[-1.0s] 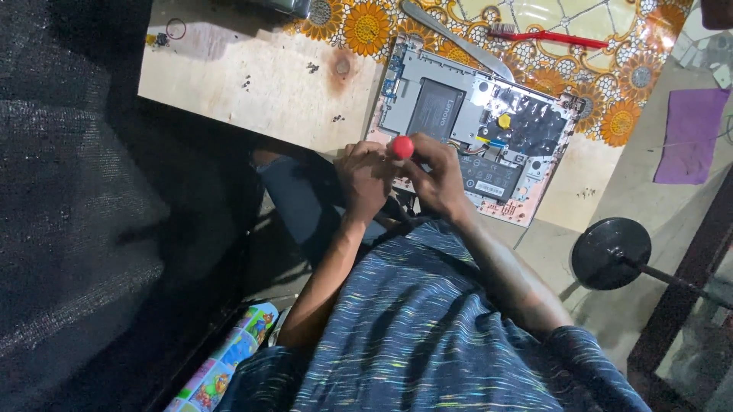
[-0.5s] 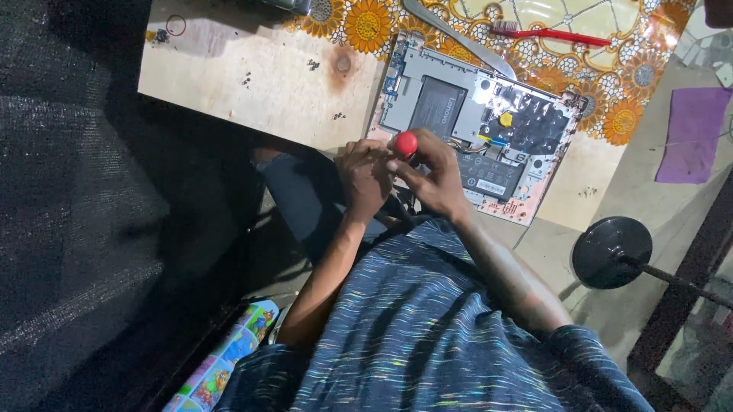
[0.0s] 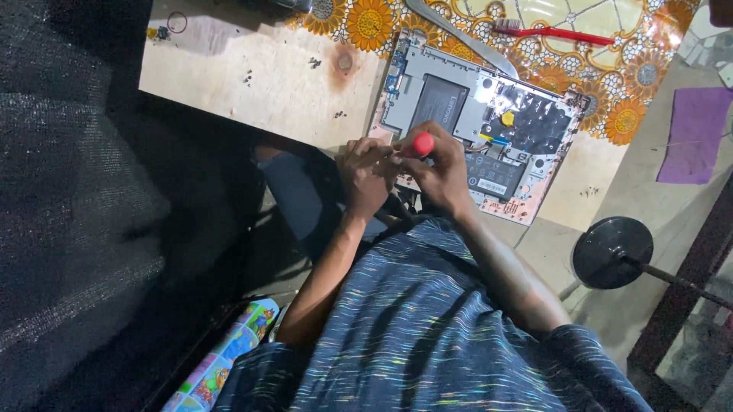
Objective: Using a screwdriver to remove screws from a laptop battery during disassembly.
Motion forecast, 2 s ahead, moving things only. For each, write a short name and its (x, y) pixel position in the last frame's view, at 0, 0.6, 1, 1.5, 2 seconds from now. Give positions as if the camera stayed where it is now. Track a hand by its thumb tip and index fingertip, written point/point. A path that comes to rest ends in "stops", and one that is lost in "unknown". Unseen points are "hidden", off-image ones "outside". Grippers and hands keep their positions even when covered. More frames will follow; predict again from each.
red-handled screwdriver: (419, 145) (438, 125) (447, 123) (471, 123) (488, 141)
left hand: (402, 154)/(393, 159) (407, 160)/(398, 151) (407, 155)/(399, 152) (385, 144)/(390, 145) (332, 118)/(337, 108)
right hand: (397, 154)/(400, 153) (418, 142)/(418, 144) (418, 139)/(421, 142) (437, 135)/(442, 136) (450, 154)/(457, 155)

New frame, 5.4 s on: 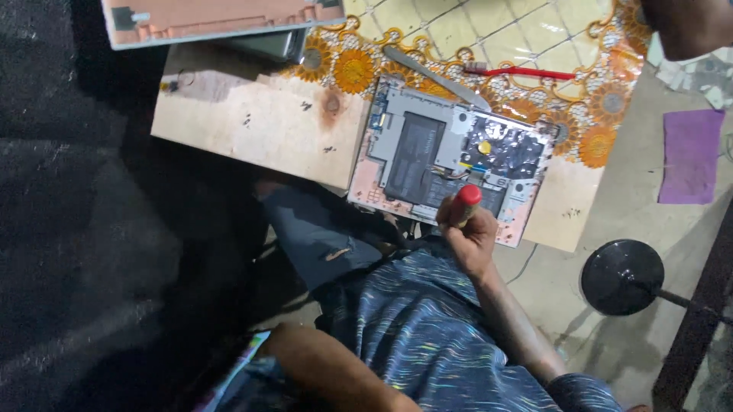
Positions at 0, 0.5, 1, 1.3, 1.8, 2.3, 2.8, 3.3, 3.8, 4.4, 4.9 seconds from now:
red-handled screwdriver: (463, 205) (456, 204) (462, 204) (470, 204) (572, 199) (574, 192) (558, 192) stops
right hand: (436, 225)/(438, 227) (433, 224)/(435, 226) (438, 222)/(439, 224) (447, 221)/(449, 225) (552, 219)/(551, 215) (558, 214)/(559, 213) (550, 211)/(553, 217) stops

